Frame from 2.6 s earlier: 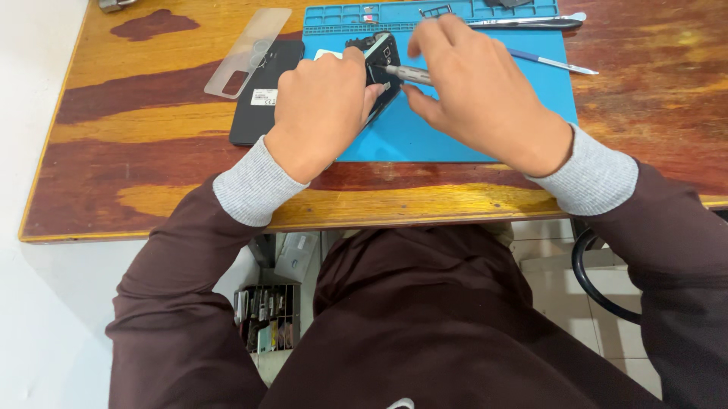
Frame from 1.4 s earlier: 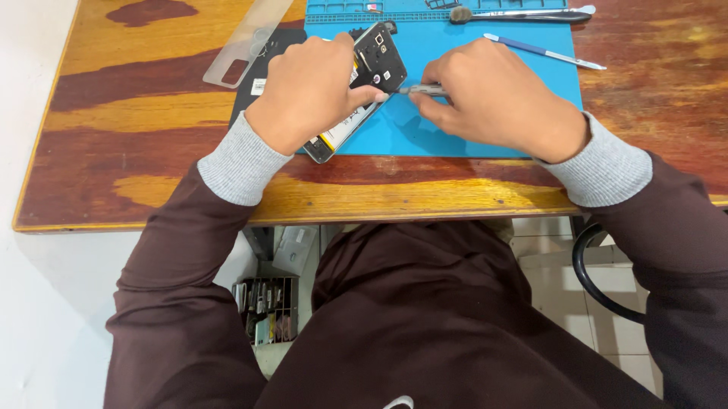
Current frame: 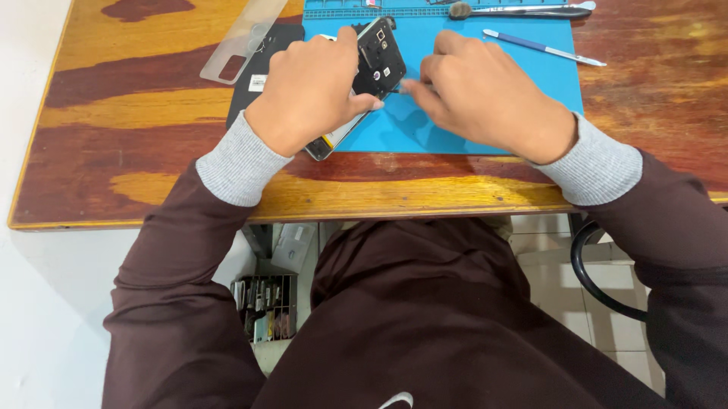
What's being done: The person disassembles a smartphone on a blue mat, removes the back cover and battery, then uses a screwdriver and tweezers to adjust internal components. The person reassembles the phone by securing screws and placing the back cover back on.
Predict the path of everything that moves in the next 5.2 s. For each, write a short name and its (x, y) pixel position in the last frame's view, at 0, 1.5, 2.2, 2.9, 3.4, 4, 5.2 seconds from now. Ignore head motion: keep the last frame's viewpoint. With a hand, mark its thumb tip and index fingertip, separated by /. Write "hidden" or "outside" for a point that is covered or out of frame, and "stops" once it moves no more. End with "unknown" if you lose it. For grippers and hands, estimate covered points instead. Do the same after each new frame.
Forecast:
right hand: (405, 99)/(431, 85) (417, 99)/(441, 85) (409, 88)/(435, 77) (410, 89)/(438, 82) (405, 88)/(434, 85) (408, 103)/(420, 61) (413, 111)/(424, 55)

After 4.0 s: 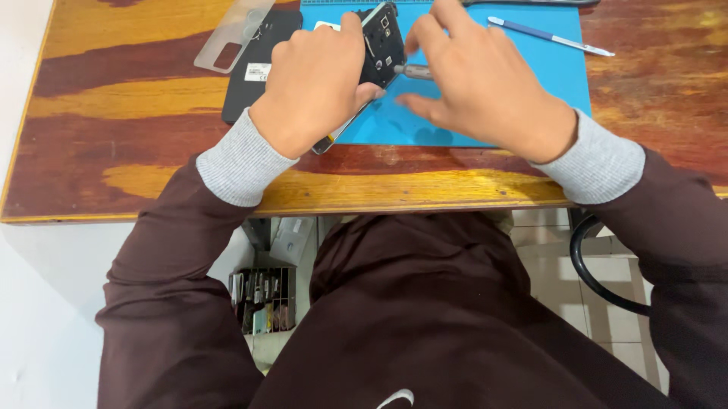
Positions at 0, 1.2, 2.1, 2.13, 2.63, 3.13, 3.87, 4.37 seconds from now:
silver precision screwdriver: (430, 73) (436, 70) (461, 53) (462, 55) (468, 55) (492, 37) (490, 33) (489, 30)
left hand: (375, 93)/(345, 40) (378, 93)/(348, 38) (378, 93)/(345, 40) (378, 92)/(344, 40) (375, 90)/(349, 8) (374, 90)/(343, 48) (443, 76)/(430, 63) (379, 107)/(324, 50)
right hand: (409, 91)/(422, 47) (415, 100)/(427, 41) (441, 65)/(457, 37) (441, 66)/(456, 38) (450, 67)/(470, 45) (474, 50)/(498, 28) unknown

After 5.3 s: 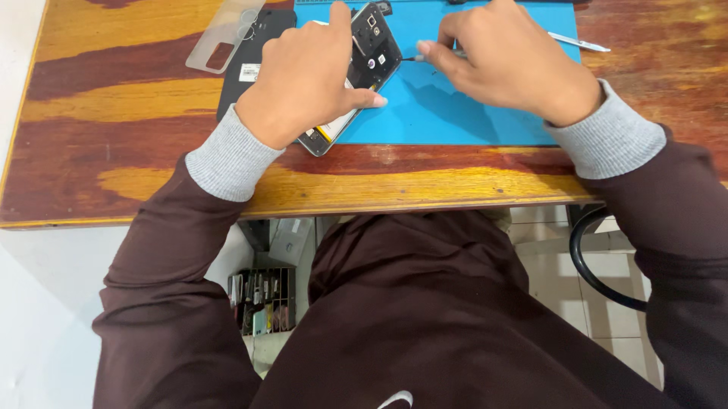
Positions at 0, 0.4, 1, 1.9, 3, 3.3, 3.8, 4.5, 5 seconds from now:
silver precision screwdriver: (453, 55) (452, 54) (449, 54) (452, 54) (454, 55) (455, 55) (454, 58) (454, 57) (493, 33)
left hand: (376, 106)/(338, 20) (377, 106)/(338, 24) (379, 107)/(340, 33) (381, 109)/(342, 37) (380, 108)/(343, 39) (380, 110)/(342, 37) (378, 110)/(340, 39) (378, 112)/(339, 40) (385, 109)/(353, 39)
right hand: (425, 54)/(448, 53) (429, 63)/(447, 49) (429, 74)/(442, 46) (427, 72)/(436, 17) (428, 74)/(440, 22) (429, 75)/(437, 21) (431, 66)/(440, 34) (430, 68)/(445, 44) (474, 49)/(480, 16)

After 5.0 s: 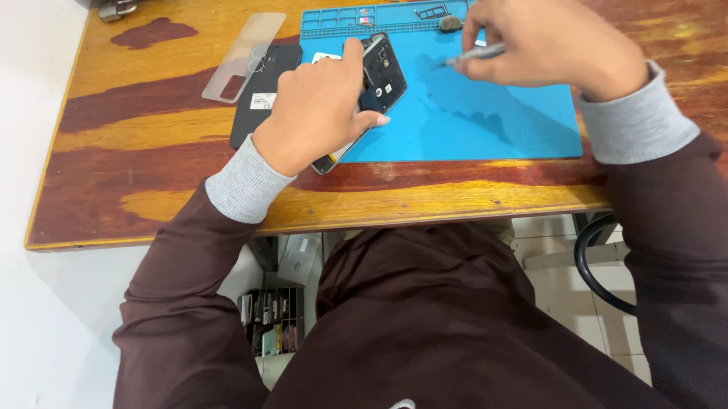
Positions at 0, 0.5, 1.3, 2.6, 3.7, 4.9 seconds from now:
silver precision screwdriver: (481, 53) (496, 86) hidden (435, 95) (435, 96) (408, 87)
right hand: (464, 68)/(468, 38) (480, 89)/(479, 84) (432, 85)/(444, 82) (408, 110)/(396, 100) (409, 110)/(398, 99) (400, 104)/(393, 84)

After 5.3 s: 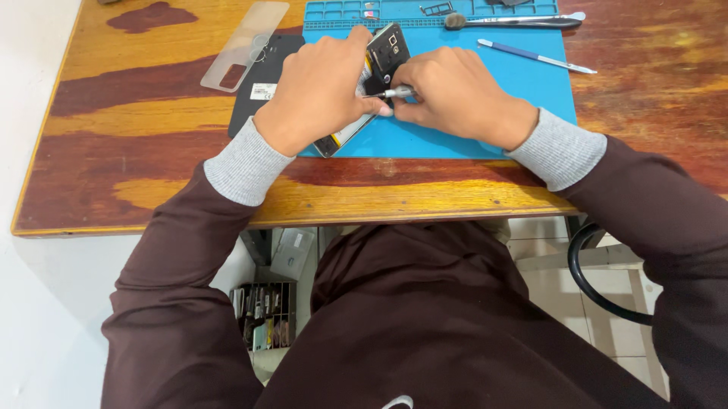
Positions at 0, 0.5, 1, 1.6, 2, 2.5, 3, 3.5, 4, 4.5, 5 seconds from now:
opened smartphone: (358, 90) (359, 90) (358, 91) (366, 88) (390, 87) (403, 90) (359, 75) (333, 86) (337, 81) (333, 85) (329, 90)
silver precision screwdriver: (409, 91) (410, 94) (436, 86) (446, 87) (501, 66) (479, 59) (477, 15) (445, 75) (503, 23) (531, 38) (410, 123)
blue and white pry tool: (537, 57) (537, 57) (537, 57) (537, 57) (537, 57) (537, 57) (537, 57) (537, 57) (547, 61) (556, 64) hidden
left hand: (386, 115)/(359, 43) (381, 119)/(359, 53) (382, 112)/(358, 46) (383, 114)/(370, 50) (387, 85)/(387, 80) (401, 86)/(403, 83) (377, 99)/(369, 27) (358, 104)/(341, 38) (359, 100)/(334, 42) (357, 102)/(327, 48) (354, 100)/(325, 57)
right hand: (400, 110)/(400, 89) (399, 110)/(399, 91) (429, 100)/(422, 83) (436, 98)/(429, 84) (487, 85)/(492, 64) (450, 32)/(435, 48) (458, 19)/(458, 25) (417, 86)/(422, 68) (479, 50)/(494, 25) (523, 62)/(524, 32) (408, 135)/(398, 123)

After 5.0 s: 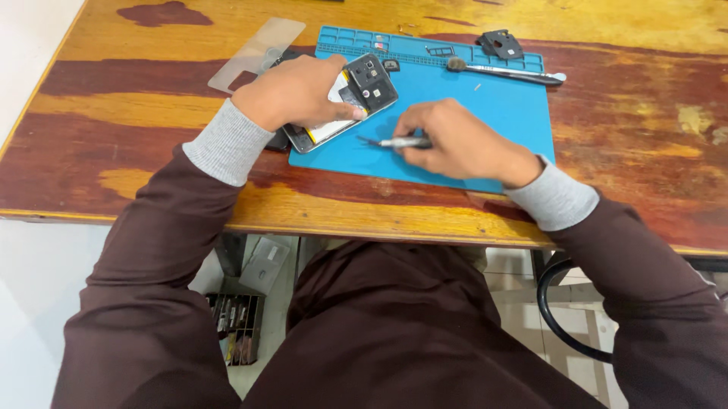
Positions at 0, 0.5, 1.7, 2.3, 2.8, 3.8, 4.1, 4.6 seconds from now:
opened smartphone: (337, 103) (341, 100) (368, 57) (360, 68) (367, 67) (361, 67) (356, 70) (358, 72)
silver precision screwdriver: (412, 142) (457, 104) (456, 104) (433, 125) (431, 127) (425, 127) (430, 125) (432, 121)
left hand: (360, 116)/(336, 73) (361, 119)/(339, 86) (383, 47)/(394, 45) (361, 66)/(373, 56) (356, 82)/(380, 67) (356, 70)/(373, 60) (355, 71)/(369, 64) (358, 72)/(368, 64)
right hand: (410, 153)/(401, 141) (452, 116)/(447, 104) (446, 116)/(443, 103) (417, 133)/(415, 125) (412, 129)/(414, 128) (402, 138)/(421, 118) (413, 136)/(419, 112) (414, 132)/(421, 108)

